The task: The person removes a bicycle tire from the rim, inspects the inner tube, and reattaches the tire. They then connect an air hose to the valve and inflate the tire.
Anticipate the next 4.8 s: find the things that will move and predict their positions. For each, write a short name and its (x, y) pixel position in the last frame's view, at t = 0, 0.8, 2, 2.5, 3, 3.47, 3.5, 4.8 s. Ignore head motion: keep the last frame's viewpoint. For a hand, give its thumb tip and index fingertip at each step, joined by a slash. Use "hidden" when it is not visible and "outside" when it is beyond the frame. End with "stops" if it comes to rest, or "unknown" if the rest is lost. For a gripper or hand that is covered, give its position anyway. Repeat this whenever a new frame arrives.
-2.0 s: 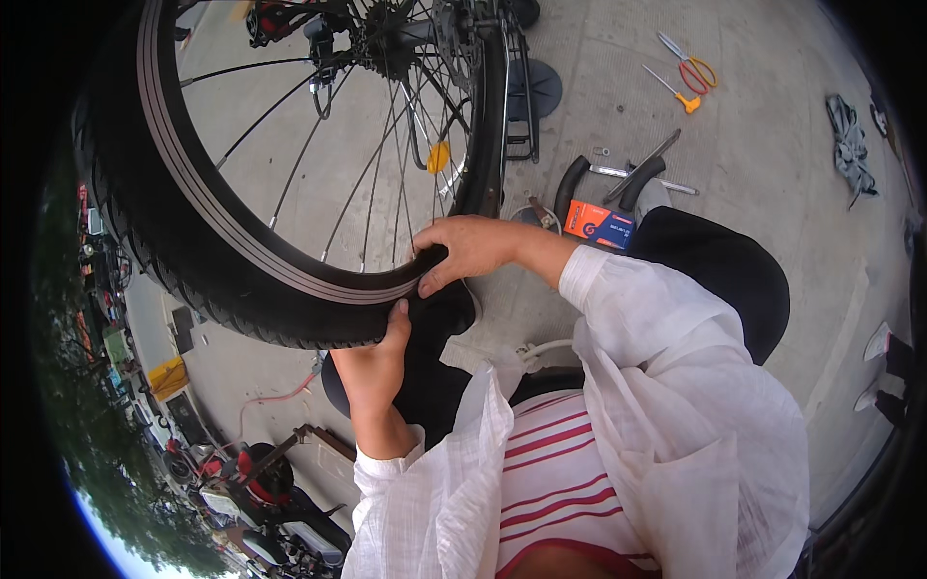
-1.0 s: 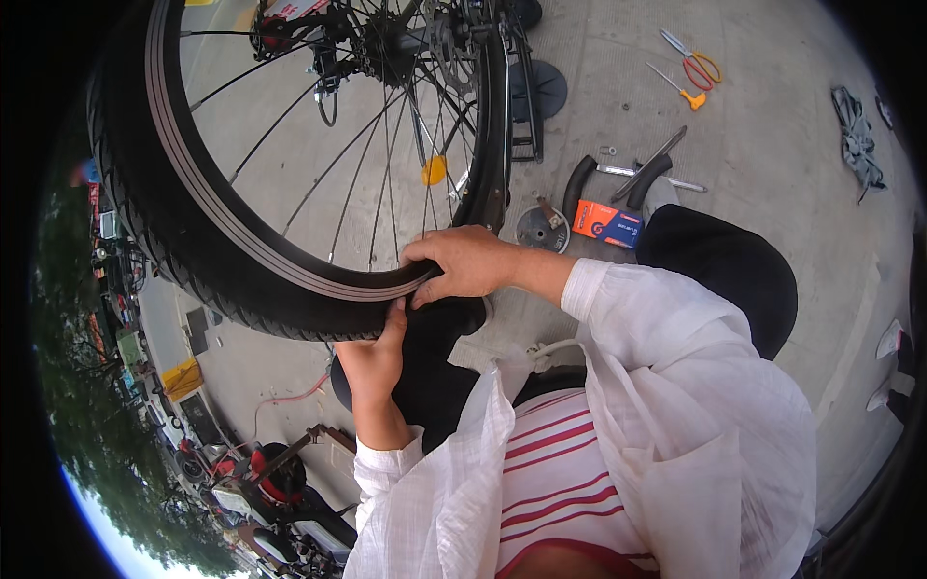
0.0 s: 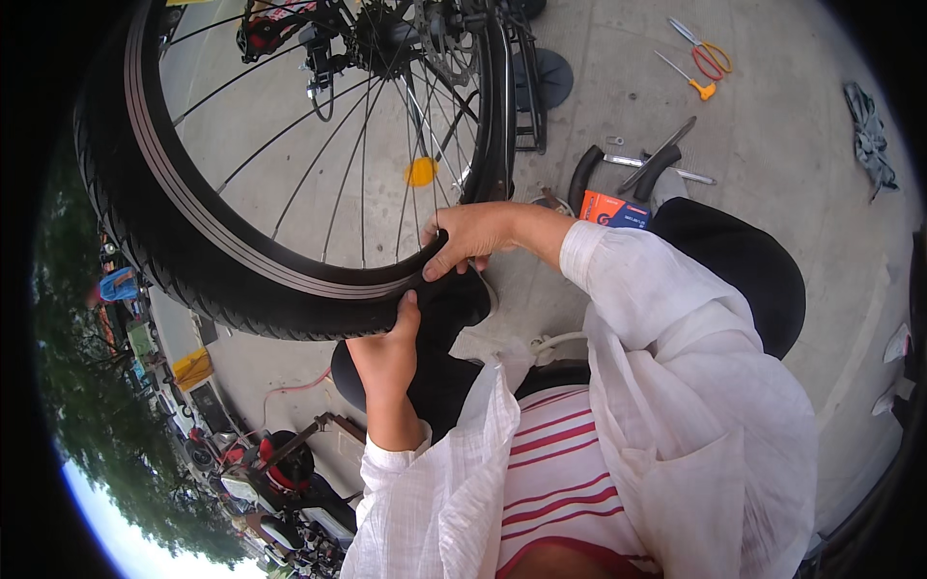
left hand: (410, 292)/(393, 276) (424, 292)/(409, 278) (391, 300)/(381, 279) (411, 298)/(393, 280) (410, 295)/(401, 277) (403, 295)/(390, 279) stops
right hand: (427, 280)/(432, 250) (437, 314)/(427, 272) (405, 302)/(409, 262) (428, 291)/(409, 266) (422, 291)/(414, 263) (425, 292)/(408, 264) (424, 292)/(407, 265) (455, 278)/(443, 253)

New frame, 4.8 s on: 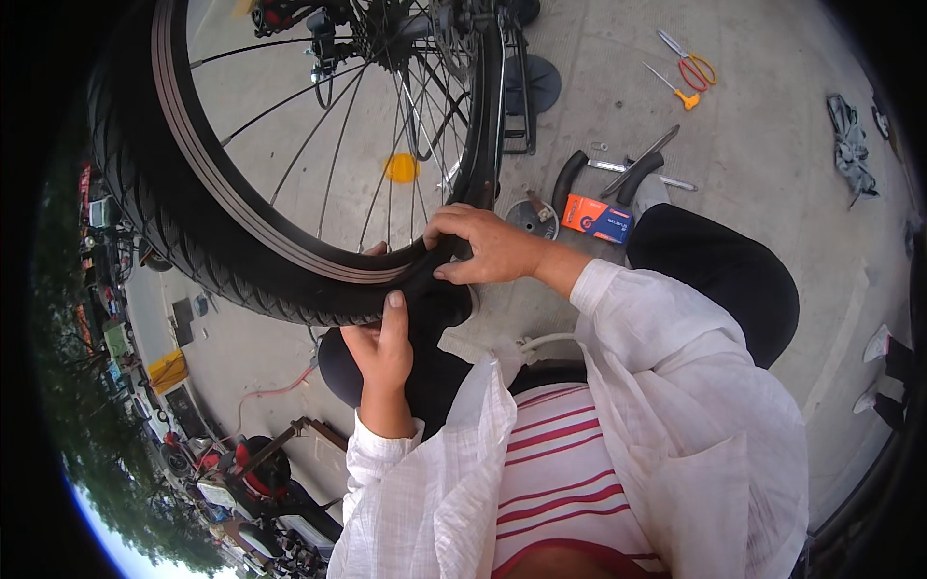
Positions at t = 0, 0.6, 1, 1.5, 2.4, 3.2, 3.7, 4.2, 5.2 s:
left hand: (393, 292)/(373, 254) (392, 291)/(371, 256) (414, 282)/(381, 256) (402, 293)/(375, 274) (383, 289)/(372, 273) (382, 303)/(352, 282) (353, 285)/(354, 283) (351, 298)/(335, 273) (390, 280)/(354, 268)
right hand: (445, 272)/(434, 248) (463, 174)/(459, 192) (434, 224)/(436, 218) (430, 215)/(437, 213) (398, 300)/(382, 271) (415, 251)/(409, 235) (370, 291)/(363, 279) (373, 301)/(372, 279) (357, 281)/(350, 250)

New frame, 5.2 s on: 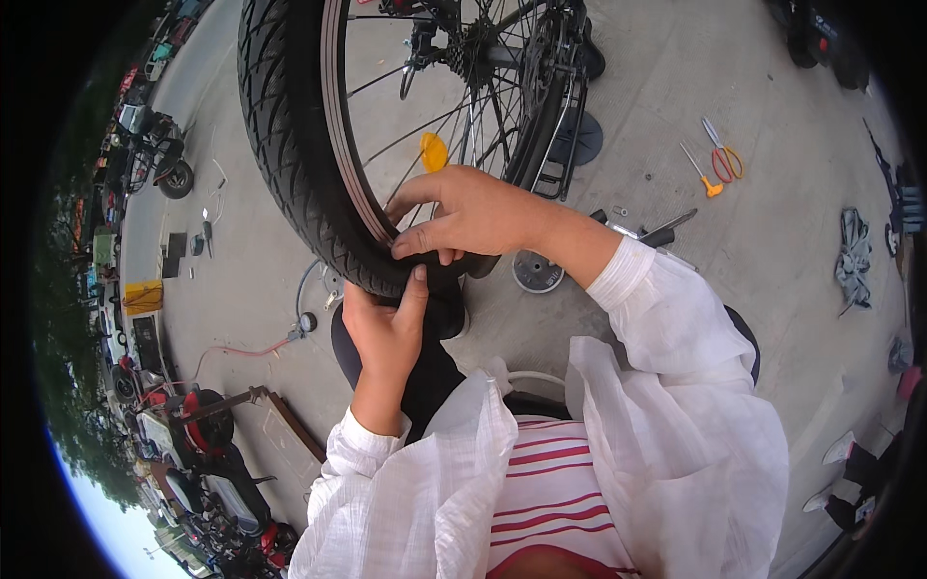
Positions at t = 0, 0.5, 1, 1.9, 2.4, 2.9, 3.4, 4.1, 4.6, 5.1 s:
black bicycle with spoked rear wheel and black tire: (435, 109) (440, 100) (437, 98) outside outside outside outside outside outside outside
left hand: (418, 269)/(387, 248) (399, 257)/(377, 245) (394, 268)/(390, 261) (432, 262)/(348, 237) (379, 194)/(329, 195) (339, 183)/(342, 181) (370, 205)/(307, 192) (339, 159)/(341, 171) (352, 187)/(343, 184) (364, 157)/(316, 161)
right hand: (397, 257)/(394, 229) (360, 234)/(356, 237) (360, 250)/(363, 229) (406, 192)/(294, 169) (352, 133)/(251, 93) (352, 137)/(315, 58) (338, 171)/(255, 111) (305, 151)/(325, 62) (299, 171)/(320, 97) (339, 136)/(268, 75)

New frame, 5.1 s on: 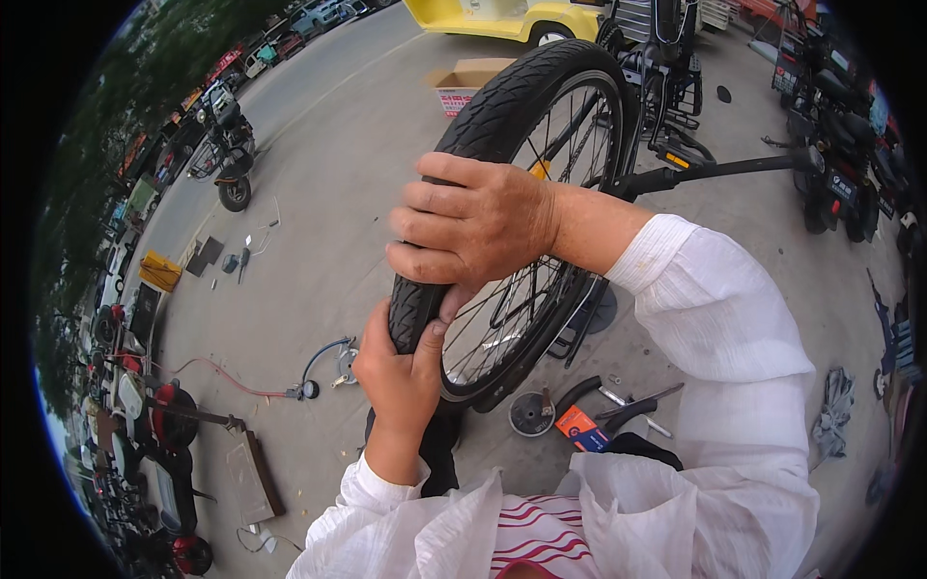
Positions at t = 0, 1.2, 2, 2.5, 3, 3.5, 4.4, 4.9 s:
black bicycle with spoked rear wheel and black tire: (562, 174) (546, 233) (542, 250) (550, 242) (538, 245) (536, 247) stops
left hand: (438, 317)/(402, 302) (439, 288)/(405, 275) (449, 293)/(386, 246) (413, 310)/(391, 282) (398, 305)/(387, 289) (414, 333)/(392, 317) (406, 353)/(394, 343) (410, 365)/(396, 352)
right hand: (434, 309)/(403, 249) (401, 202)/(462, 164) (436, 226)/(427, 155) (459, 274)/(452, 256) (438, 310)/(432, 305) (437, 309)/(422, 302) (436, 326)/(419, 319) (437, 334)/(430, 325)

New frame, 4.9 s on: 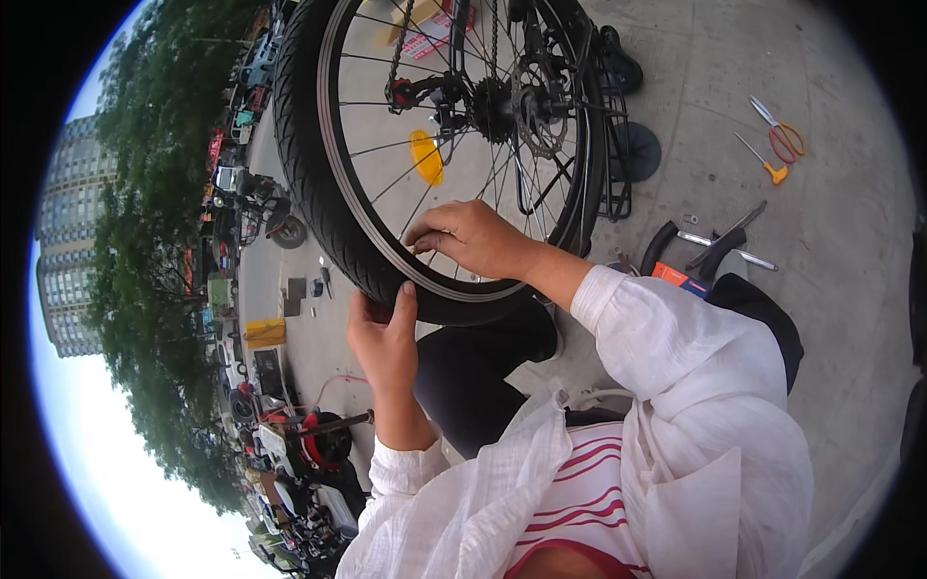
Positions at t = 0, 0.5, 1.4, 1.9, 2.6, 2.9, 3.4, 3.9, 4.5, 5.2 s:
black bicycle with spoked rear wheel and black tire: (466, 123) (463, 128) (460, 131) (469, 133) (474, 103) (460, 105) (374, 190) (383, 210) (359, 197) (398, 206)
left hand: (407, 284)/(393, 279) (410, 291)/(393, 276) (428, 295)/(407, 282) (415, 281)/(396, 268) (366, 250)/(384, 222) (358, 262)/(395, 217) (440, 325)/(431, 285) (443, 382)/(439, 374) (438, 384)/(442, 358) (366, 321)/(375, 304)
right hand: (420, 245)/(413, 241) (424, 257)/(415, 253) (438, 262)/(428, 258) (454, 250)/(447, 241) (566, 214)/(559, 213) (549, 201)/(542, 194) (330, 248)/(355, 159) (357, 269)/(390, 194) (337, 268)/(390, 181) (357, 257)/(416, 179)

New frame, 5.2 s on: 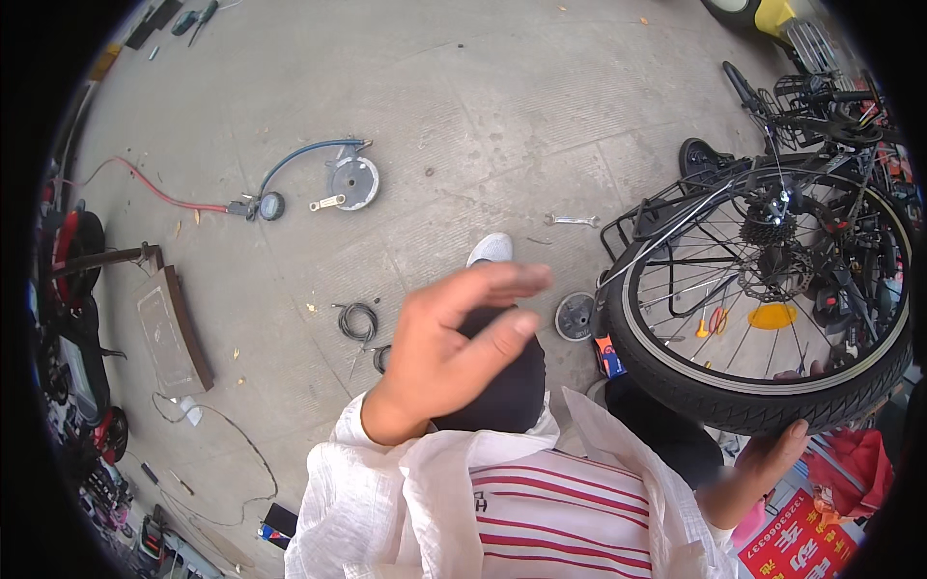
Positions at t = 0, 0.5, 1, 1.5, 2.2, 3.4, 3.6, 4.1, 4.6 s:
black bicycle with spoked rear wheel and black tire: (760, 275) (737, 256) (804, 294) (759, 212) (723, 130) (722, 159) (723, 158) (742, 190) (742, 190)
left hand: (531, 317)/(537, 272) (361, 217)/(341, 208) (475, 169)/(469, 161) (670, 191)/(642, 195) (635, 171)/(623, 189) (619, 137)/(602, 155) (619, 140)/(604, 158) (350, 227)/(342, 235) (375, 183)/(373, 163)
right hand: (808, 424)/(814, 369) (790, 440)/(802, 361) (775, 440)/(779, 351) (753, 312)/(728, 305) (693, 248)/(672, 262) (682, 239)/(666, 239) (687, 244)/(666, 238) (690, 281)/(669, 273) (679, 353)/(668, 356)

